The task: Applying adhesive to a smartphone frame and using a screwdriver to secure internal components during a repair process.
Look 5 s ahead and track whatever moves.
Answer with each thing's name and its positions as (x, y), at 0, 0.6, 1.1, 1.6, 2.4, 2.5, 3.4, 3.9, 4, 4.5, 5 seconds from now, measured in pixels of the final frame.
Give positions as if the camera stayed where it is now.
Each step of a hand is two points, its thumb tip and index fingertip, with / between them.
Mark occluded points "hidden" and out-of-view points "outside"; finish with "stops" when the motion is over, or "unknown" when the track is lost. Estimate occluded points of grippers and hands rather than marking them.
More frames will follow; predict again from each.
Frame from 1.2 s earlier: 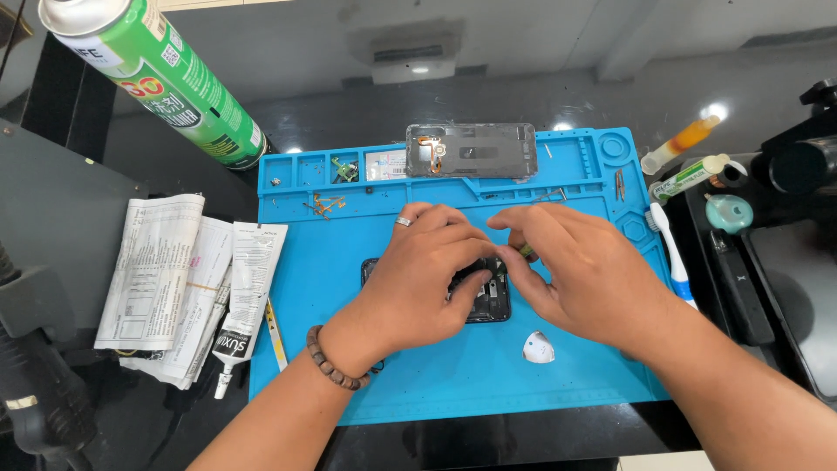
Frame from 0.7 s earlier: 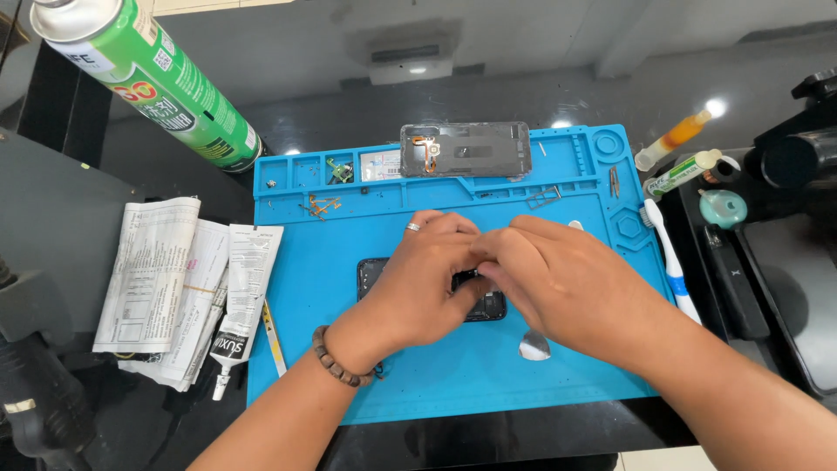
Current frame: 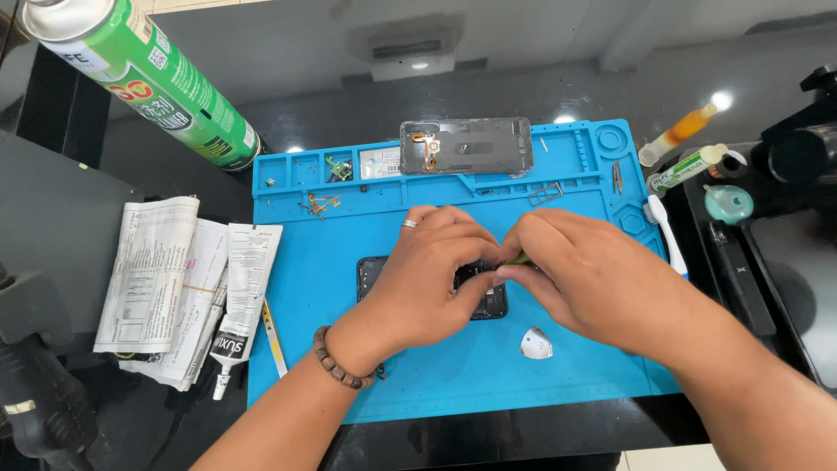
small green-handled screwdriver: (519, 259) (513, 265) (506, 261) (501, 263) (513, 275) (510, 283) (508, 285) hidden hidden hidden hidden
left hand: (507, 275)/(512, 269) (492, 279)/(488, 270) (486, 285)/(485, 270) (472, 277)/(479, 248) (468, 281)/(476, 247) (467, 281)/(477, 247) (467, 282)/(479, 246) (470, 288)/(484, 260) (474, 308)/(487, 298) (505, 317)/(473, 315) (479, 313)/(498, 299)
right hand: (502, 280)/(528, 263) (491, 269)/(521, 268) (487, 270)/(505, 257) (495, 277)/(501, 260) (488, 295)/(498, 269) (488, 300)/(493, 276) (487, 301)/(491, 275) (480, 313)/(521, 315) (489, 313)/(519, 312) (532, 322)/(539, 334) (493, 321)/(531, 314)

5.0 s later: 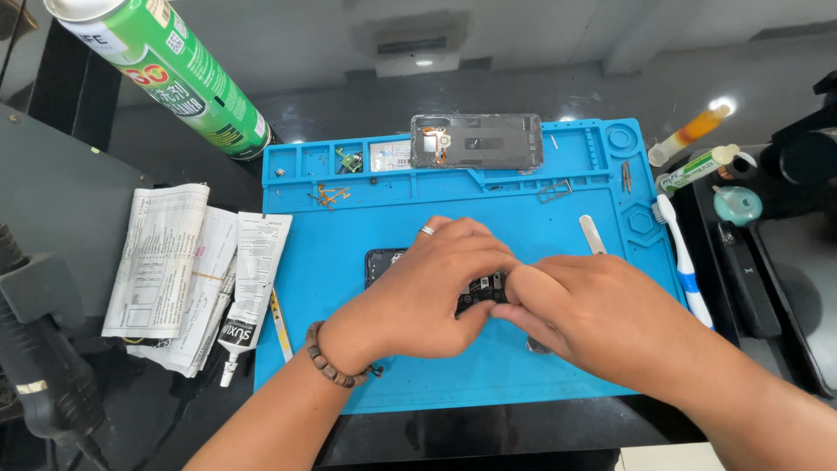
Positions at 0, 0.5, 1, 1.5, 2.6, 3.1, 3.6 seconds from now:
left hand: (488, 307)/(507, 293) (477, 281)/(493, 245) (477, 280)/(491, 250) (477, 281)/(493, 248) (476, 282)/(492, 250) stops
right hand: (502, 315)/(540, 309) (501, 304)/(524, 290) (490, 306)/(519, 295) (509, 298)/(519, 281) (507, 306)/(521, 293) (507, 318)/(552, 319) (499, 316)/(498, 269)

